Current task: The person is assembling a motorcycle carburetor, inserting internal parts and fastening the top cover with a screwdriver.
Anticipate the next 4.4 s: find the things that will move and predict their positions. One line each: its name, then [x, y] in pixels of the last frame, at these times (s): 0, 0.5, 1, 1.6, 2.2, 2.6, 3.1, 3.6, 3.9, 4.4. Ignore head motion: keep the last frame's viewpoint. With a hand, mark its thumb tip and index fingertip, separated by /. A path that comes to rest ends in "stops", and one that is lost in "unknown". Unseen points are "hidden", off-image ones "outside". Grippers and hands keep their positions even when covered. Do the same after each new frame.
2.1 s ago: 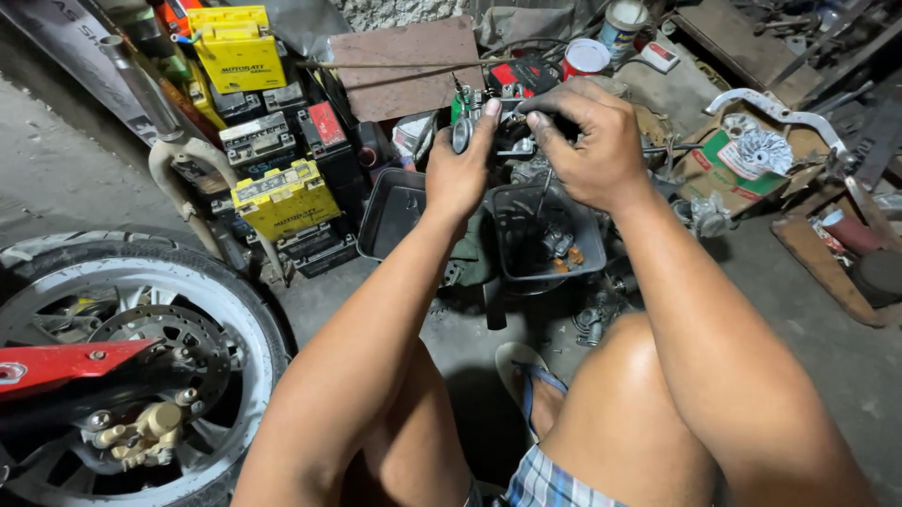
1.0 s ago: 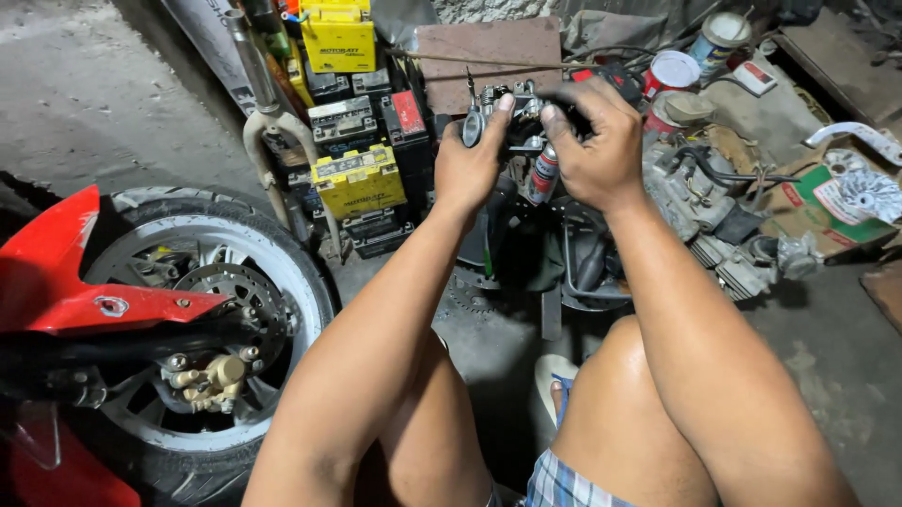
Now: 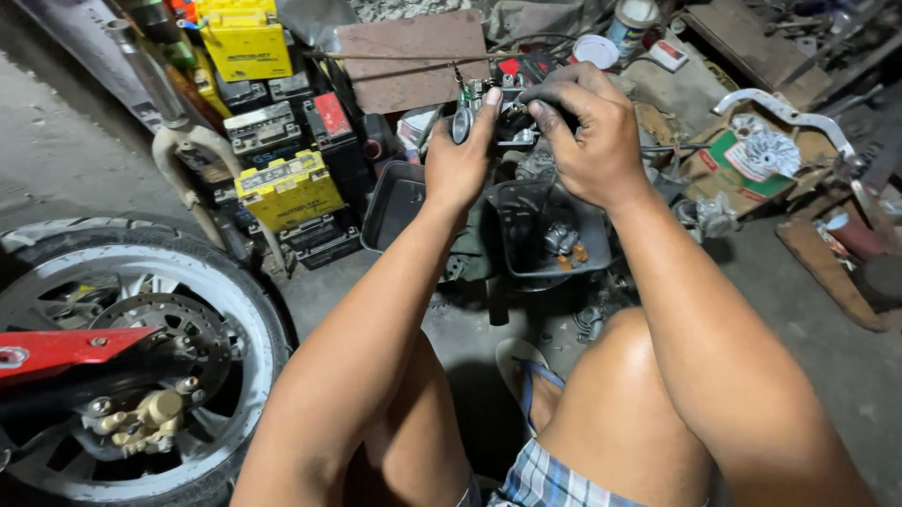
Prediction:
silver carburetor body: [506, 120] [508, 119] [443, 116] [437, 113] [506, 122] [525, 125] [491, 118] [448, 112] [446, 113] [477, 107]
left hand: [496, 92]/[459, 119] [497, 92]/[454, 122] [429, 92]/[418, 114] [422, 92]/[386, 122] [496, 96]/[478, 114] [518, 101]/[469, 124] [478, 93]/[433, 125] [429, 89]/[422, 115] [428, 90]/[408, 114] [455, 88]/[421, 119]
right hand: [533, 102]/[527, 92] [525, 103]/[534, 102] [466, 100]/[480, 104] [459, 103]/[457, 89] [525, 106]/[538, 107] [548, 112]/[556, 106] [507, 100]/[514, 98] [465, 104]/[464, 89] [462, 106]/[463, 91] [573, 63]/[580, 66]

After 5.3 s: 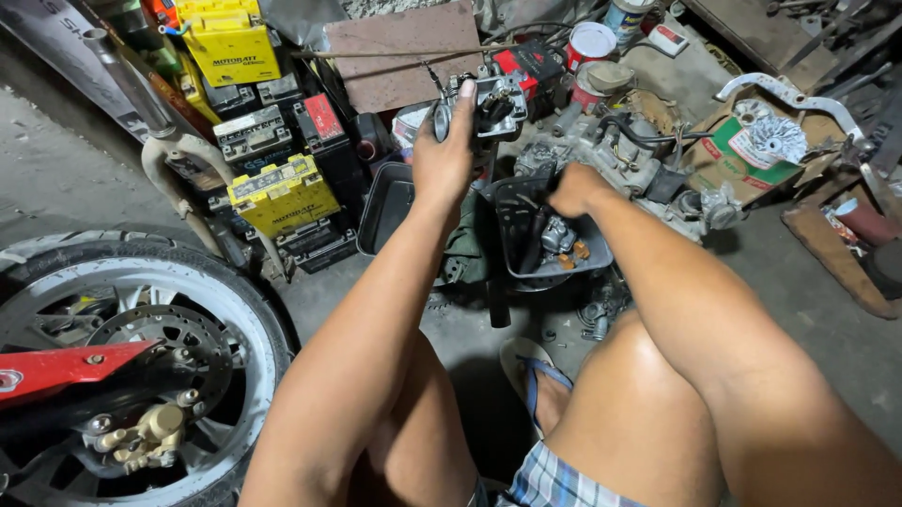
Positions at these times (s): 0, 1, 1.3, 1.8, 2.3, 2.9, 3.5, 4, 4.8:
silver carburetor body: [490, 108] [462, 99] [466, 101] [478, 105] [470, 104] [466, 103] stops
left hand: [468, 89]/[426, 124] [433, 87]/[425, 103] [436, 88]/[422, 107] [448, 92]/[424, 121] [438, 90]/[417, 122] [429, 86]/[414, 123] stops
right hand: [555, 201]/[565, 188] [544, 210]/[554, 207] [571, 179]/[578, 188] [577, 200]/[581, 195] [574, 212]/[565, 212] [562, 226]/[555, 177] [558, 206]/[554, 207] [543, 219]/[545, 212] [547, 219]/[553, 219]

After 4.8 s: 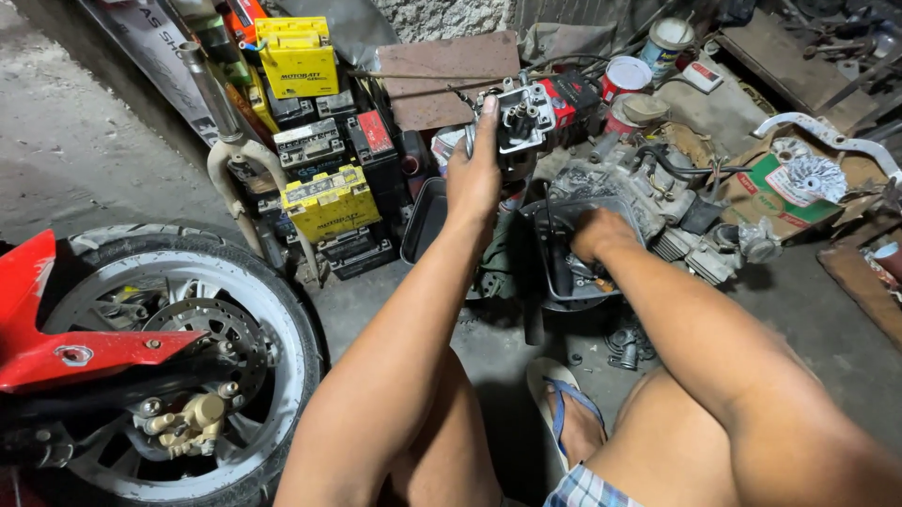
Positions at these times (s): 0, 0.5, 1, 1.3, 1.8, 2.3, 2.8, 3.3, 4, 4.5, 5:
right hand: [580, 242]/[585, 242] [583, 246]/[594, 244] [587, 242]/[596, 242] [592, 236]/[600, 239] [605, 251]/[613, 246] [601, 231]/[603, 239] [593, 239]/[598, 246] [601, 233]/[599, 236] [601, 245]/[600, 236] [592, 242]/[590, 235] [565, 231]/[563, 233]

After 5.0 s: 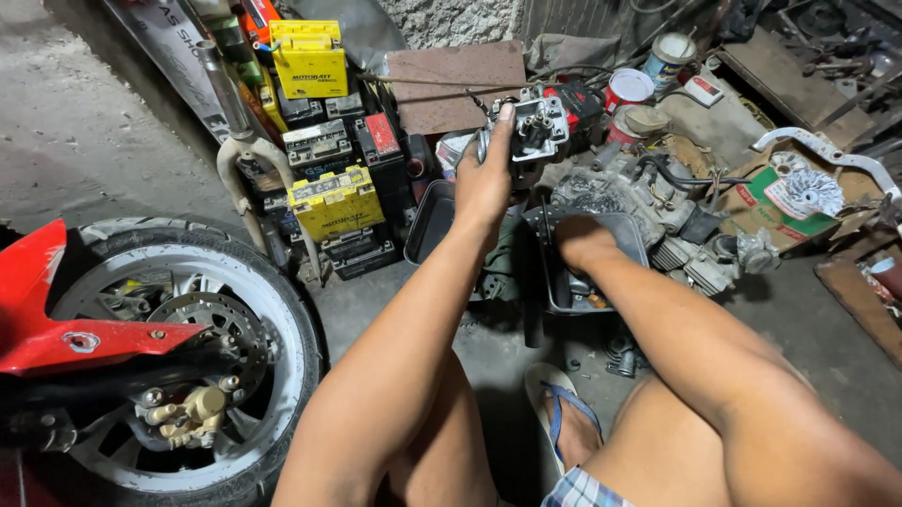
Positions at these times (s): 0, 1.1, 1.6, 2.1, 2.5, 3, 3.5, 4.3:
silver carburetor bowl cover: [579, 284] [579, 284] [579, 284] [589, 275] [586, 278] [616, 270] [601, 283] [596, 282]
right hand: [567, 237]/[565, 239] [570, 264]/[574, 253] [585, 239]/[572, 241] [571, 281]/[611, 273] [564, 266]/[597, 258] [597, 259]/[625, 240] [584, 265]/[618, 256] [561, 250]/[572, 246]

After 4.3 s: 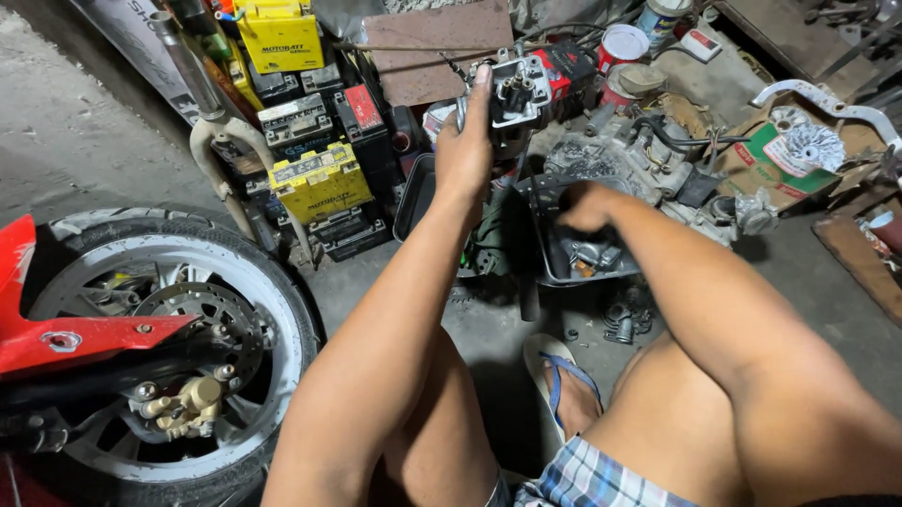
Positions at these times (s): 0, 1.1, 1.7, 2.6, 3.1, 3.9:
silver carburetor body: [513, 96] [526, 98] [516, 95] [520, 159] [523, 180] [505, 194]
orange carburetor float: [586, 268] hidden [579, 205] [560, 190] [554, 201] [546, 215]
left hand: [484, 77]/[452, 116] [500, 76]/[469, 113] [491, 77]/[459, 121] [513, 141]/[477, 160] [521, 156]/[490, 180] [498, 182]/[477, 190]
right hand: [554, 220]/[566, 215] [584, 269]/[582, 257] [582, 192]/[592, 185] [570, 179]/[573, 183] [561, 175]/[571, 186] [550, 192]/[556, 195]

